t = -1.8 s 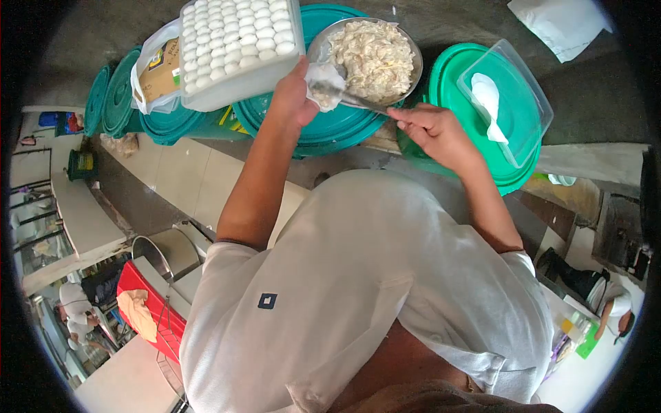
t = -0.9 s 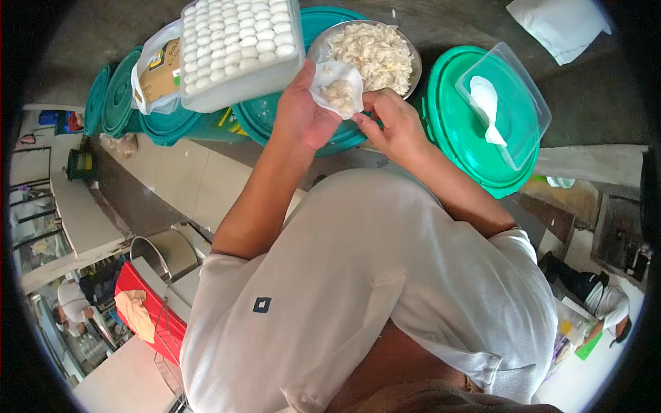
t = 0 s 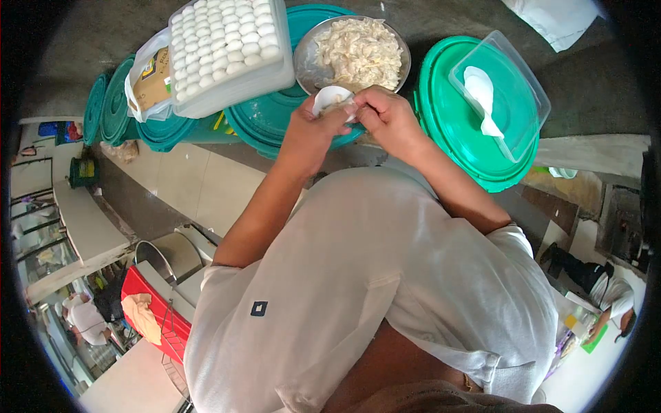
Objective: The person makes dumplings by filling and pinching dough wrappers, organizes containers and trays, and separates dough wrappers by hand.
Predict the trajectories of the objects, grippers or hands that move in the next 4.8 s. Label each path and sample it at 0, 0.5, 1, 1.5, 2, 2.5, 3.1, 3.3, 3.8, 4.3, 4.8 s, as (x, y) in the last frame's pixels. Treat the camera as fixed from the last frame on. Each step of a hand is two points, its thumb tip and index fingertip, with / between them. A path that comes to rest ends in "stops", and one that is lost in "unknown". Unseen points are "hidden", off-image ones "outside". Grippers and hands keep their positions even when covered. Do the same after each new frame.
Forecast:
white dumpling wrapper with filling: (334, 102) (338, 109) (343, 110) (342, 112) (345, 113) (348, 114) (348, 130) (331, 137) (233, 178) (191, 198) (165, 197)
left hand: (350, 105)/(347, 97) (343, 105)/(343, 100) (342, 105)/(343, 100) (339, 105)/(342, 101) (342, 108)/(344, 103) (345, 109)/(347, 105) (340, 126)/(342, 125) (322, 132)/(324, 130) (218, 170)/(234, 165) (180, 193)/(192, 187) (165, 201)/(155, 187)
right hand: (356, 107)/(356, 105) (357, 109)/(355, 104) (358, 108)/(354, 102) (357, 111)/(353, 104) (358, 113)/(357, 110) (360, 113)/(357, 108) (356, 123)/(350, 115) (340, 132)/(336, 126) (235, 172)/(235, 168) (186, 195)/(191, 191) (163, 188)/(170, 191)

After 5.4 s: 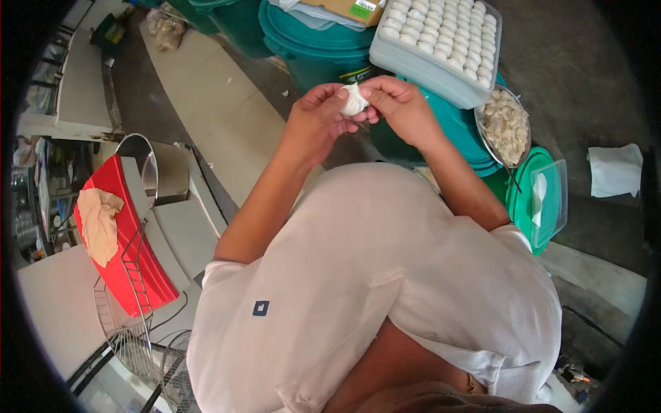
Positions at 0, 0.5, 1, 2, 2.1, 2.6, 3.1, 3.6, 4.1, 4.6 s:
white dumpling wrapper with filling: (353, 100) (420, 76) hidden hidden hidden hidden hidden hidden hidden hidden
clear tray of dumplings: (439, 35) (439, 35) (439, 35) (439, 35) (439, 35) (439, 35) (439, 35) (444, 29) (444, 23) (444, 22)
left hand: (341, 90)/(349, 90) (410, 68)/(413, 71) (460, 84)/(451, 75) (500, 23)/(491, 21) (499, 24)/(489, 22) (497, 24)/(487, 22) (496, 22)/(493, 19) outside (393, 4)/(387, 6) (398, 3)/(391, 0)
right hand: (366, 93)/(359, 96) (423, 94)/(425, 72) (519, 21)/(516, 13) (529, 28)/(523, 24) (521, 19)/(517, 13) (501, 18)/(499, 15) (502, 18)/(499, 16) (506, 20)/(505, 18) (499, 45)/(499, 49) (500, 41)/(500, 48)

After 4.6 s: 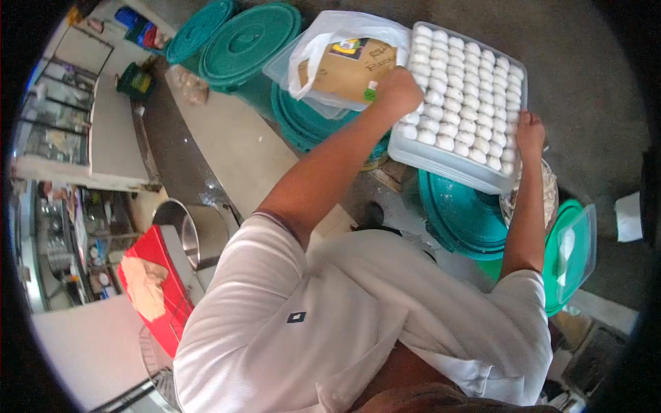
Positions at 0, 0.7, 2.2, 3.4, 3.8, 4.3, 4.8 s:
clear tray of dumplings: (465, 97) (459, 101) (236, 68) (232, 55) stops
blue plastic lid: hidden hidden (283, 60) (323, 63) (315, 59) (305, 48) (291, 21)
left hand: (413, 90)/(406, 85) (405, 84)/(401, 87) (197, 83)/(201, 87) (345, 24)/(344, 26) (338, 8)/(342, 11) outside outside
right hand: (526, 110)/(525, 115) (523, 103)/(524, 108) (270, 55)/(278, 47) (323, 102)/(331, 66) (312, 85)/(323, 57) (327, 79)/(333, 77) (314, 46)/(333, 19)

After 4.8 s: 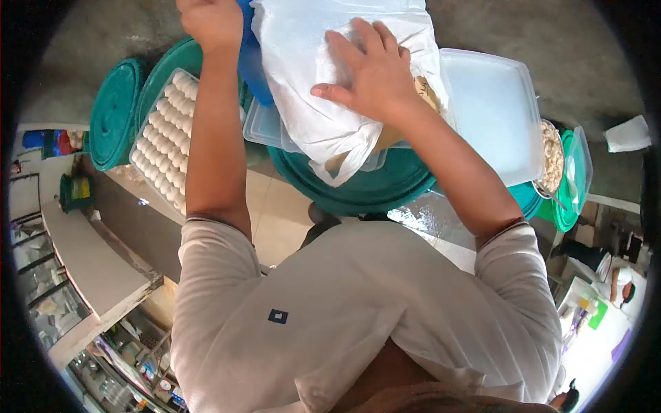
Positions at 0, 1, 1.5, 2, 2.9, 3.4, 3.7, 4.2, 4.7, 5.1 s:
clear tray of dumplings: (174, 139) (174, 139) (174, 139) (174, 139) (202, 184) (204, 178) (212, 170) (208, 171) stops
blue plastic lid: (253, 57) (158, 91) (189, 137) (191, 133) (170, 154) stops
white plastic bag with cardboard box: (349, 77) (336, 86) (339, 84) (338, 86) (332, 67) stops
left hand: outside (56, 123)/(62, 121) (130, 163)/(126, 163) (127, 152)/(126, 152) (161, 198)/(163, 200) (166, 206)/(168, 207) (166, 203)/(180, 203) (159, 202)/(174, 207) (153, 203)/(165, 205) (149, 194)/(164, 193)
right hand: (322, 91)/(335, 36) (337, 101)/(358, 64) (335, 101)/(357, 63) (334, 100)/(354, 65) (213, 119)/(218, 109) (220, 110)/(220, 101) (237, 108)/(237, 104) (231, 113)/(233, 111) (222, 114)/(229, 113) (211, 111)/(225, 110)

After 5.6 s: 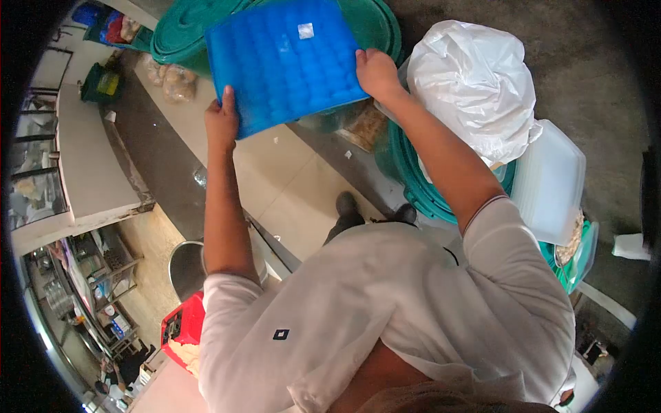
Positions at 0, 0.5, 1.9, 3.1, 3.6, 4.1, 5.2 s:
blue plastic lid: (287, 64) (290, 55) (298, 47) (292, 58) (292, 59) (293, 60) (294, 66)
left hand: (231, 87)/(235, 103) (239, 65)/(227, 83) (284, 81)/(252, 65) (283, 80)/(251, 64) unknown
right hand: (356, 50)/(364, 59) (353, 54)/(357, 47) (338, 11)/(340, 14) outside unknown

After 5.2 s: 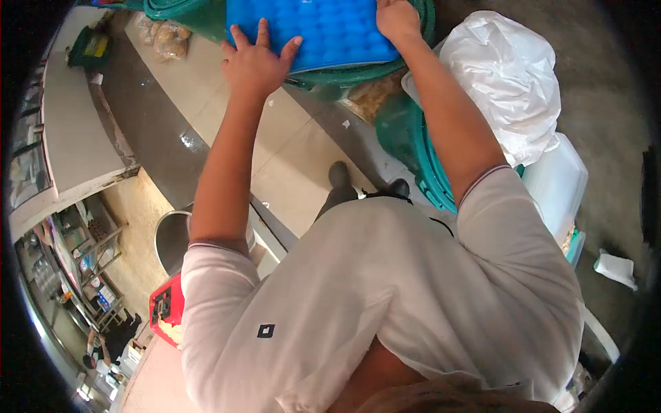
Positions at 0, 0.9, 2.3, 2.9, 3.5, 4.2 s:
blue plastic lid: (315, 29) (315, 15) (349, 17) stops
stack of clear plastic trays: (556, 186) (556, 186) (551, 198) (559, 206) stops
left hand: (300, 45)/(262, 21) (298, 42)/(260, 16) (548, 206)/(543, 201) (543, 198)/(537, 196) (523, 231)/(533, 207) (522, 228)/(525, 205)
right hand: outside/(384, 9) (380, 8)/(393, 21) (570, 230)/(570, 226) (540, 248)/(548, 236) (529, 236)/(529, 232) (531, 237)/(532, 236)

